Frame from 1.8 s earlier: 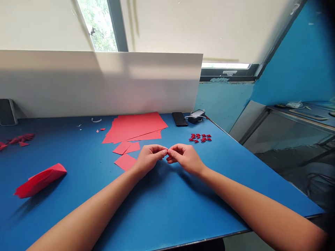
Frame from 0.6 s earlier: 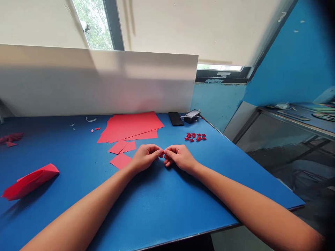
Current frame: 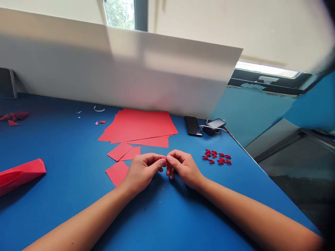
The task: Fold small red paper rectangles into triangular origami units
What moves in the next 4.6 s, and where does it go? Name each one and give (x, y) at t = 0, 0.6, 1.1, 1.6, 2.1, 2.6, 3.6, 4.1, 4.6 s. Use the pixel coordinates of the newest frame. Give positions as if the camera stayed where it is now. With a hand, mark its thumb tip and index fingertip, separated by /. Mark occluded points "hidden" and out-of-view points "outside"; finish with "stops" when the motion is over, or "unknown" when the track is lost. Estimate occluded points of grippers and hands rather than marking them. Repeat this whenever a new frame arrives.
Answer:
left hand: (168, 161)/(170, 162) (168, 161)/(169, 164) (166, 157)/(166, 163) (165, 156)/(166, 162) (167, 159)/(168, 164) (168, 160)/(168, 162) (168, 162)/(165, 153) (169, 163)/(165, 154) (169, 162)/(167, 161)
right hand: (168, 156)/(167, 163) (166, 160)/(169, 165) (169, 157)/(168, 165) (168, 160)/(169, 160) (169, 161)/(168, 162) (169, 161)/(169, 163) (169, 165)/(169, 170) (173, 167)/(172, 173) (171, 168)/(170, 172)

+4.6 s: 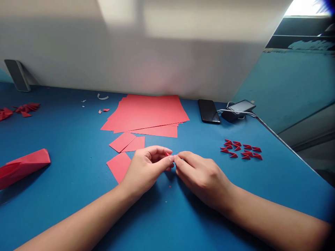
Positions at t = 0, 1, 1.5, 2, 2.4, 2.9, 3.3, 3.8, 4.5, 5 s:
left hand: (176, 158)/(173, 155) (175, 155)/(172, 155) (174, 154)/(171, 156) (175, 155)/(171, 154) (174, 155)/(176, 155) (173, 157)/(177, 155) (173, 158)/(177, 162) (169, 159)/(174, 161) (172, 158)/(173, 162) (175, 160)/(177, 161)
right hand: (179, 165)/(177, 168) (175, 156)/(174, 159) (174, 156)/(173, 157) (173, 157)/(173, 160) (175, 155)/(172, 157) (177, 156)/(175, 161) (178, 161)/(177, 166) (178, 164)/(178, 167) (179, 163)/(173, 158) (180, 159)/(176, 160)

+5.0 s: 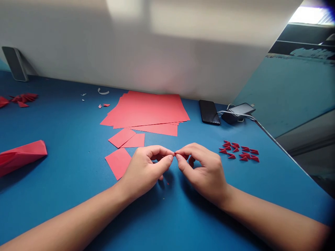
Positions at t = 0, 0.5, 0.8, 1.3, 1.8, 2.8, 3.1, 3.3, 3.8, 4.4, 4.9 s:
left hand: (175, 158)/(176, 159) (168, 157)/(175, 159) (168, 158)/(174, 160) (168, 159)/(175, 159) (167, 160)/(172, 163) (167, 160)/(170, 161) (168, 158)/(171, 162) (172, 157)/(170, 159) (174, 154)/(174, 159) (172, 153)/(171, 160) (172, 153)/(170, 162)
right hand: (180, 157)/(176, 158) (177, 157)/(177, 162) (177, 157)/(177, 162) (177, 158)/(178, 164) (177, 159)/(178, 166) (174, 157)/(171, 163) (172, 161)/(172, 165) (172, 158)/(171, 162) (172, 156)/(168, 155) (179, 150)/(178, 161) (175, 152)/(174, 163)

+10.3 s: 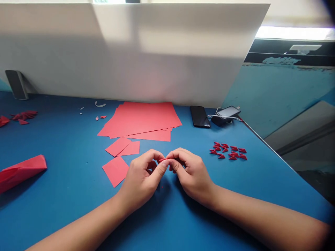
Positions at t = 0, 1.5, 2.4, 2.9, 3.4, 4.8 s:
small folded red paper piece: (164, 160) (165, 159) (178, 144) stops
left hand: (169, 162)/(165, 165) (166, 159)/(165, 168) (179, 142)/(176, 149) (177, 142)/(173, 149) (181, 143)/(178, 148) (179, 143)/(175, 146)
right hand: (169, 159)/(166, 164) (165, 156)/(167, 159) (175, 137)/(178, 142) (174, 146)/(173, 139) (179, 143)/(177, 146) (178, 145)/(178, 154)

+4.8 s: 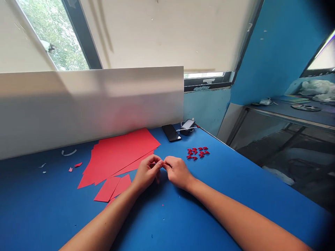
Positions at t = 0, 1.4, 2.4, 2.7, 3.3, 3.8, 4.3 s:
left hand: (164, 161)/(162, 165) (164, 159)/(163, 164) (167, 164)/(164, 172) (166, 164)/(163, 172) stops
right hand: (164, 163)/(166, 170) (165, 160)/(163, 158) (164, 164)/(172, 174) (164, 162)/(170, 173) (164, 160)/(169, 171) (164, 159)/(169, 171) (163, 159)/(167, 168)

